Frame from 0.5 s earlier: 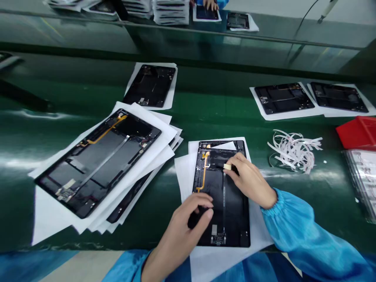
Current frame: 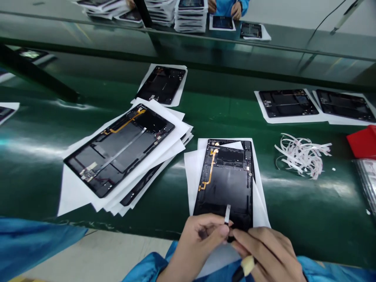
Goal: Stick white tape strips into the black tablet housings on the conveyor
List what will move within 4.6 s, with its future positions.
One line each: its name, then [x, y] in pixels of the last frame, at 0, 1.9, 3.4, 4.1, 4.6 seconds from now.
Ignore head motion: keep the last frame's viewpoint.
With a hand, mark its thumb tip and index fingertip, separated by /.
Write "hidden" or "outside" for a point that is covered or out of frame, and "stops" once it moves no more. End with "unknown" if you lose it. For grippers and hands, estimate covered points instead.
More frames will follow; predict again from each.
black tweezers with cream tape grip: [246, 267] [331, 170] [239, 176] [237, 178] [236, 179]
white tape backing strip: [227, 215] [309, 163] hidden hidden hidden
right hand: [245, 245]/[230, 232] [322, 165]/[318, 164] [238, 175]/[230, 174] [240, 177]/[229, 175] [240, 178]/[229, 174]

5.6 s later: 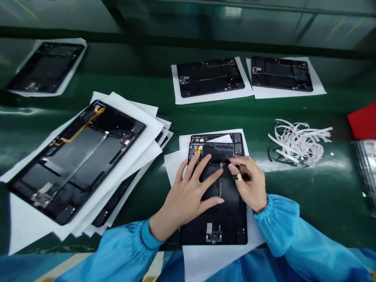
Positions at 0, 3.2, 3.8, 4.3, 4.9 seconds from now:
black tablet housing on white sheet: [210, 78] [230, 38] [237, 68] [230, 23] [215, 198]
black tweezers with cream tape grip: [237, 177] hidden hidden [303, 20] [238, 135]
left hand: [222, 198]/[222, 171] [196, 39]/[197, 44] [204, 49]/[205, 56] [175, 44]/[179, 38] unknown
right hand: [232, 167]/[228, 163] [276, 36]/[270, 48] [263, 77]/[265, 79] [272, 40]/[277, 39] [234, 152]/[241, 146]

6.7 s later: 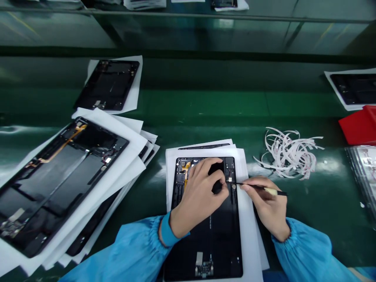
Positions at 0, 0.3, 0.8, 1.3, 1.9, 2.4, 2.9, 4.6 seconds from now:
black tweezers with cream tape grip: [263, 189] [258, 188] [263, 190] [263, 190] [242, 209] [228, 262] outside [328, 196]
white tape backing strip: hidden hidden hidden hidden [203, 214] [198, 253] [205, 271] [298, 171]
left hand: [220, 183]/[223, 186] [220, 182]/[223, 182] [221, 181]/[224, 184] [221, 179]/[225, 179] [176, 189]/[180, 191] outside/[211, 277] [218, 276]/[220, 277] outside
right hand: [243, 185]/[245, 185] [238, 185]/[240, 185] [245, 184]/[244, 185] [245, 185]/[245, 185] [240, 200]/[218, 186] [217, 247]/[205, 250] outside/[214, 278] [310, 192]/[304, 177]

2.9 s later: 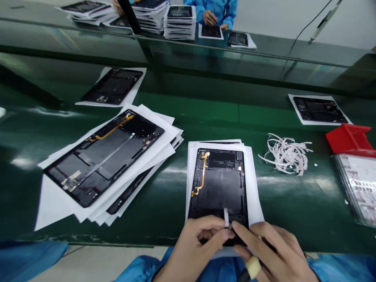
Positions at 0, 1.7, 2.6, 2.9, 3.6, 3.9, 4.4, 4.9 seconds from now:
black tweezers with cream tape grip: [251, 269] [312, 176] [235, 173] [232, 176] [231, 176] [240, 176] [233, 175] [232, 175]
white tape backing strip: [226, 218] [292, 159] hidden hidden hidden hidden hidden hidden
left hand: [233, 229]/[233, 236] [222, 235]/[231, 238] [224, 247]/[226, 231] [224, 250]/[226, 234] [225, 250]/[225, 226] stops
right hand: [245, 250]/[232, 225] [300, 174]/[296, 166] [224, 175]/[224, 172] [227, 175]/[221, 174] [228, 175]/[220, 173] [229, 175]/[227, 176] [232, 173]/[223, 174] [233, 173]/[223, 174]

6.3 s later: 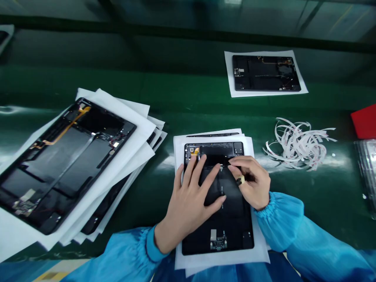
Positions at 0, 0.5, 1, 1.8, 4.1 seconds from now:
black tablet housing on white sheet: [217, 197] [217, 197] [217, 197] [222, 199] [81, 43]
black tweezers with cream tape grip: [240, 180] [241, 179] [233, 237] [274, 237] [297, 184]
left hand: [219, 192]/[220, 165] [217, 171]/[216, 149] [183, 184]/[180, 178] unknown
right hand: [232, 167]/[229, 166] [233, 166]/[229, 167] [239, 222]/[219, 207] [260, 212]/[253, 199] [277, 181]/[262, 178]

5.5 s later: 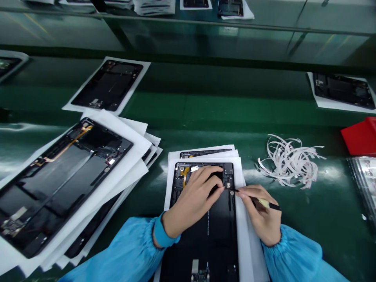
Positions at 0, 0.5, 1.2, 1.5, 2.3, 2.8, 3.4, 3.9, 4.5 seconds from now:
black tweezers with cream tape grip: [258, 201] [255, 194] [256, 196] [259, 197] [210, 189] outside outside [246, 233] [318, 208]
white tape backing strip: [208, 223] [208, 223] [208, 223] [208, 223] [208, 223] [194, 278] [215, 258] [225, 240] [294, 177]
left hand: [220, 187]/[222, 190] [220, 187]/[222, 191] [219, 187]/[221, 191] [219, 187]/[224, 184] [182, 259]/[190, 256] outside outside/[229, 272] unknown
right hand: [241, 194]/[239, 194] [238, 191]/[238, 192] [241, 193]/[239, 194] [242, 192]/[241, 193] [219, 189]/[210, 186] outside outside/[224, 264] [260, 221]/[241, 217] [300, 202]/[294, 181]

